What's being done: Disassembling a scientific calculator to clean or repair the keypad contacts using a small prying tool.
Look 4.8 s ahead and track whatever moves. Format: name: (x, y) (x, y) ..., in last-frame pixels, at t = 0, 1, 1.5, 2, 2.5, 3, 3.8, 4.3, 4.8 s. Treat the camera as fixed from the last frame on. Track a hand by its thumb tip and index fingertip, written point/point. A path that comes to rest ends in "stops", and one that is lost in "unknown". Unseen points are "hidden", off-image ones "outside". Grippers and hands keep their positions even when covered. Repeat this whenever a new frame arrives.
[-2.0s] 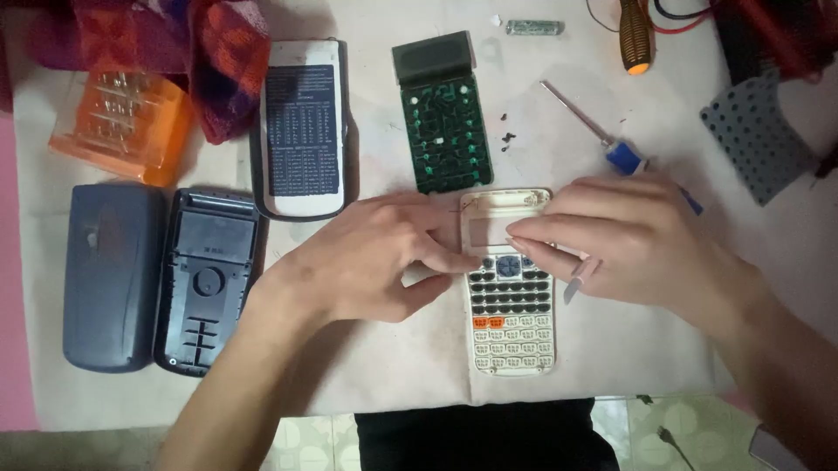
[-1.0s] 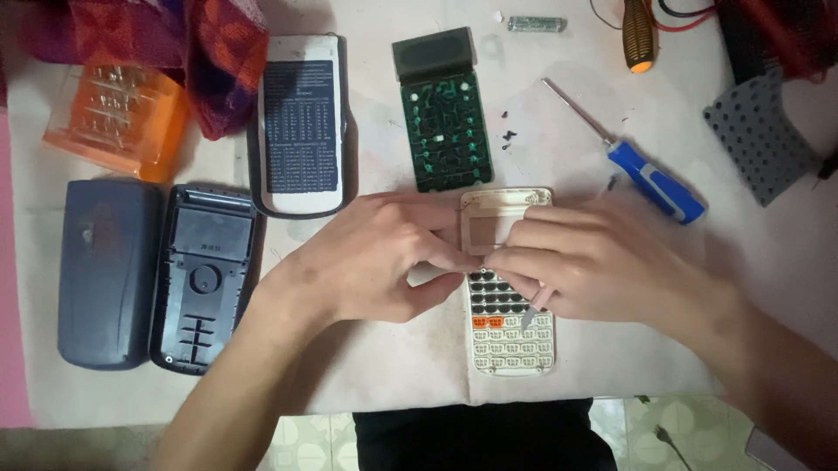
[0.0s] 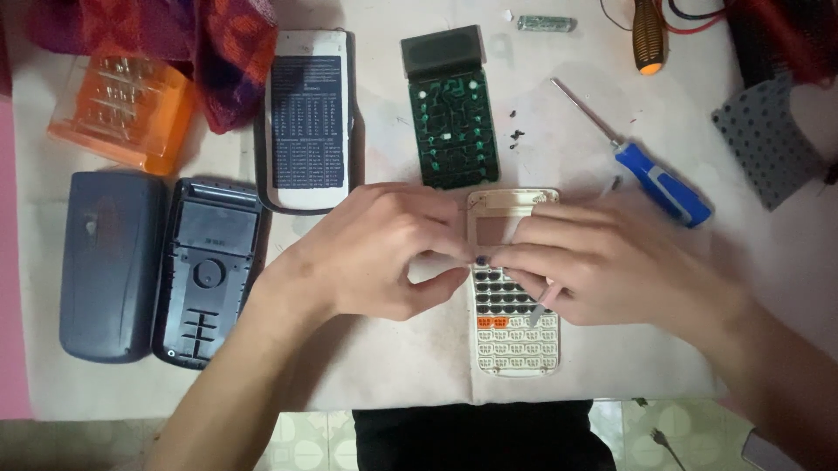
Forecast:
white calculator front shell with keys: (515, 283) (521, 293) (521, 298) (521, 300) (520, 300) (522, 296) stops
pink craft knife: (576, 251) (566, 256) (561, 261) (566, 262) (565, 264) (603, 230) (602, 219) (597, 225) (637, 202)
left hand: (459, 268)/(459, 274) (484, 222)/(471, 190) (491, 233)/(499, 195) (484, 245)/(482, 209) (481, 246)/(488, 205) (475, 242)/(489, 207) (491, 279)/(512, 186) (496, 276)/(515, 186) (483, 283)/(516, 187)
right hand: (516, 260)/(498, 259) (518, 260)/(516, 276) (526, 288)/(522, 281) (522, 273)/(515, 279) (527, 270)/(529, 286) (598, 229)/(563, 236) (602, 212)/(566, 228) (582, 211)/(553, 226) (588, 200)/(588, 185)

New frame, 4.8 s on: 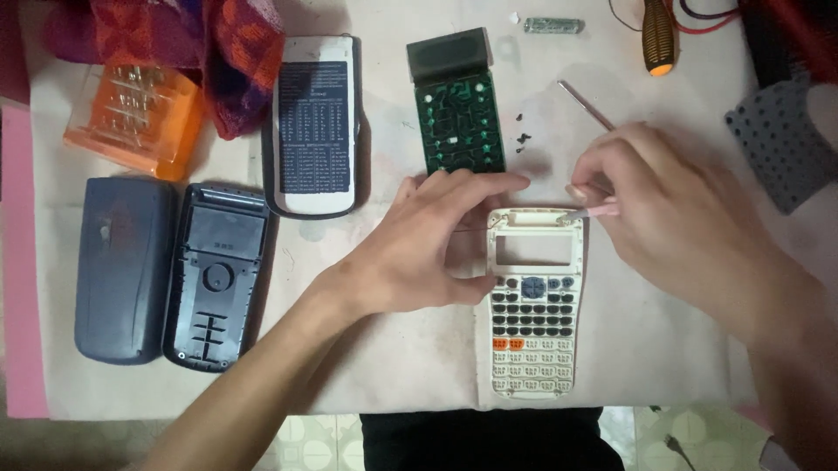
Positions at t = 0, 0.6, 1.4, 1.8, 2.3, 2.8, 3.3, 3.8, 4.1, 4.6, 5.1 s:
pink craft knife: (648, 205) (642, 224) (639, 225) (644, 225) (662, 205) (659, 209) (633, 235) (628, 234) (646, 231) (708, 212) (690, 169)
small blue calculator key: hidden hidden hidden hidden hidden hidden (547, 249) (543, 236) (546, 239) (493, 189) (491, 194)
left hand: (490, 287)/(524, 190) (488, 291)/(528, 189) (493, 279)/(529, 188) (503, 285)/(530, 187) (510, 255)/(526, 185) (507, 228)/(517, 176) (555, 285)/(550, 230) (540, 256)/(536, 224) (539, 257)/(543, 228) (496, 212)/(490, 190) (495, 215)/(494, 187)
right hand: (598, 202)/(598, 188) (603, 223)/(589, 217) (592, 217)/(586, 207) (591, 216)/(587, 207) (592, 194)/(589, 186) (584, 195)/(583, 192) (551, 243)/(539, 258) (558, 240)/(527, 239) (572, 231)/(548, 241) (790, 166)/(649, 161) (758, 159)/(699, 226)

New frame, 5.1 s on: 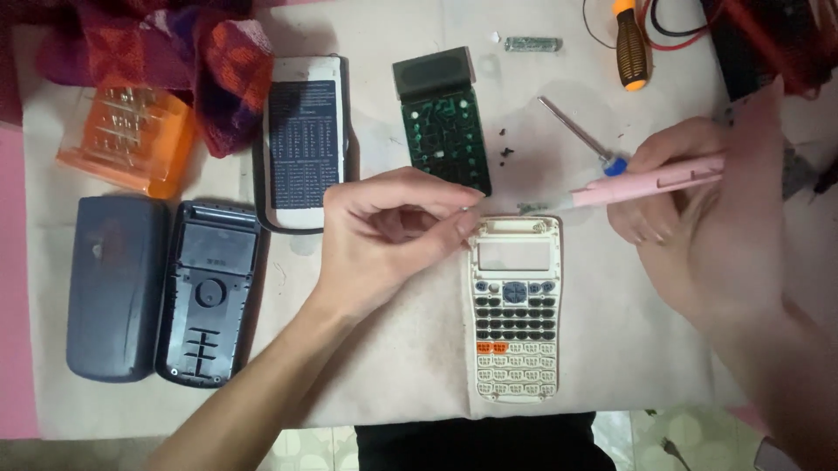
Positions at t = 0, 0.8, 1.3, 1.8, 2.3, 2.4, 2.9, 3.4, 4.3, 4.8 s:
pink craft knife: (661, 179) (634, 178) (621, 183) (625, 181) (616, 184) (615, 187) (618, 194) (634, 189) (634, 193) (631, 203)
small blue calculator key: (470, 208) (477, 205) (479, 209) (481, 197) (479, 197) (477, 196) (476, 197) (477, 195) (487, 226) (479, 226)
left hand: (475, 227)/(473, 202) (483, 229)/(478, 186) (487, 235)/(473, 164) (462, 219)/(465, 143) (460, 214)/(462, 148) (463, 217)/(463, 148) (432, 171)/(475, 180) (433, 170)/(472, 180) (454, 207)/(488, 173) (450, 198)/(485, 186)
right hand: (720, 170)/(673, 232) (635, 158)/(606, 172) (610, 165)/(592, 182) (614, 164)/(594, 178) (608, 169)/(591, 182) (605, 171)/(587, 182) (603, 179)/(586, 185) (623, 176)/(608, 187) (612, 176)/(597, 197) (608, 189)/(594, 202)

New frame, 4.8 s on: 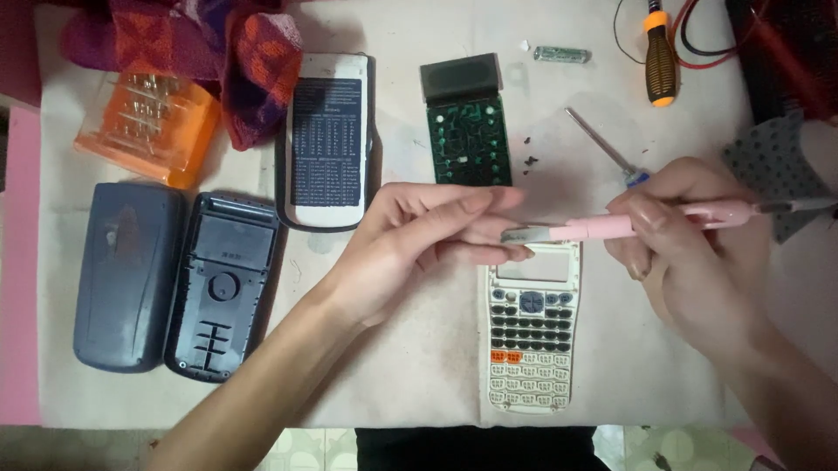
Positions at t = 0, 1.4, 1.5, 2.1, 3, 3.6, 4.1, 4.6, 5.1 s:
pink craft knife: (661, 221) (686, 252) (704, 264) (644, 298) (618, 281) (587, 298) (597, 301) (596, 309) (597, 309)
small blue calculator key: (509, 235) hidden hidden hidden (521, 263) (510, 297) stops
left hand: (483, 206)/(517, 196) (495, 217)/(516, 204) (496, 225)/(514, 203) (520, 247)/(532, 250) (511, 244)/(516, 281) (471, 179)/(498, 195) (471, 186)/(493, 196) (474, 190)/(491, 194) (474, 193)/(493, 195)
right hand: (638, 206)/(622, 218) (744, 202)/(699, 233) (783, 197)/(696, 250) (549, 267)/(553, 243) (529, 258)/(527, 256) (524, 274)/(522, 295) (527, 288)/(524, 296) (542, 284)/(530, 309) (545, 287)/(530, 309)

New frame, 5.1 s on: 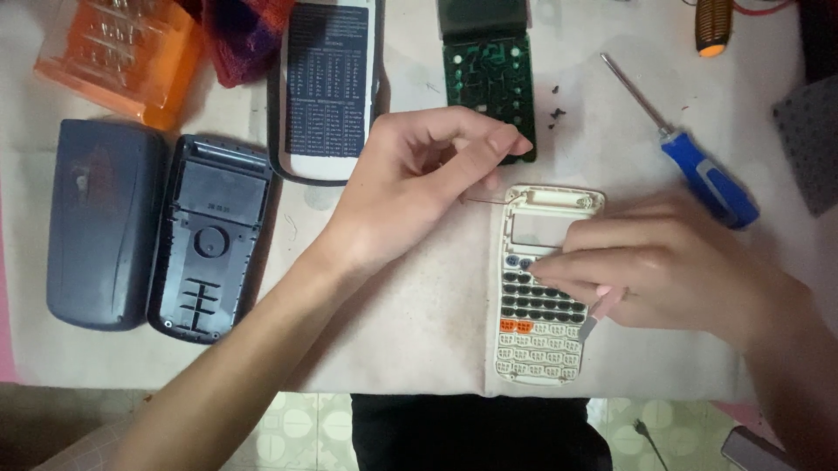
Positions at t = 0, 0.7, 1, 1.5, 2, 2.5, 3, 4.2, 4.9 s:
pink craft knife: (625, 281) (641, 272) (633, 270) (708, 325) (708, 348) (754, 160) (739, 170) (703, 201) (687, 202)
round blue-grey navigation button: hidden (551, 272) (549, 274) (573, 262) (579, 278) (557, 194) (548, 180) (549, 191) (545, 190)
left hand: (502, 143)/(522, 147) (537, 271)/(553, 202) (514, 325)/(539, 251) (552, 314)/(586, 228) (573, 312)/(597, 262) (555, 230)/(568, 165) (548, 219)/(560, 152) (547, 231)/(556, 163) (542, 233)/(555, 161)
right hand: (566, 256)/(549, 278) (563, 267)/(547, 253) (563, 270)/(549, 264) (655, 287)/(595, 265) (615, 276)/(603, 274) (752, 186)/(715, 195) (749, 143)/(691, 176) (727, 167)/(670, 222) (806, 209)/(714, 190)

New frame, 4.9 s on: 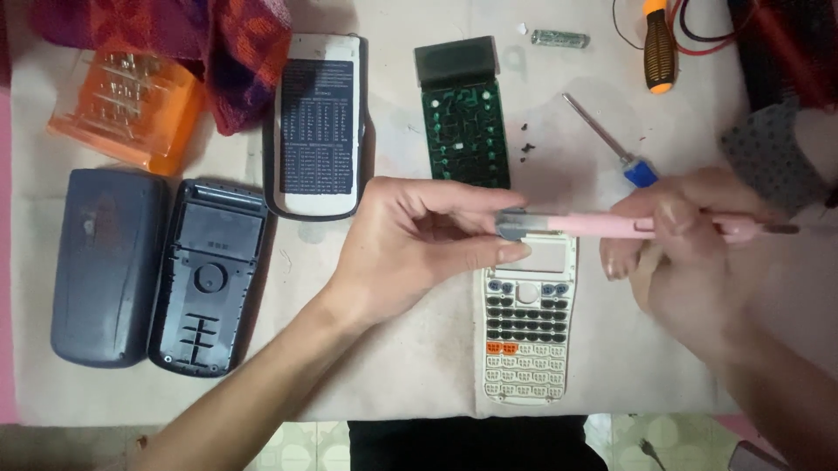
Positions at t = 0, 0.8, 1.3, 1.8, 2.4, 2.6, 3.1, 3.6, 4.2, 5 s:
pink craft knife: (648, 226) (709, 198) (682, 238) (693, 231) (696, 252) (704, 247) (656, 285) (607, 278) (605, 287) (626, 244)
round blue-grey navigation button: (511, 224) (503, 209) (503, 210) (517, 208) (524, 222) (518, 217) (542, 239) (532, 285) (521, 298) (524, 303)
left hand: (512, 261)/(518, 198) (504, 245)/(512, 189) (498, 203)/(521, 230) (503, 221)/(525, 243) (507, 232)/(521, 254) (505, 234)/(520, 241) (514, 257)/(537, 239) (468, 171)/(468, 223) (464, 170)/(459, 227) (500, 240)/(505, 204)
right hand: (752, 230)/(668, 216) (753, 193)/(717, 231) (687, 218)/(656, 255) (713, 210)/(661, 228) (710, 219)/(658, 230) (727, 227)/(674, 228) (555, 265)/(571, 218) (535, 300)/(530, 270) (530, 310)/(525, 287) (548, 245)/(552, 226)

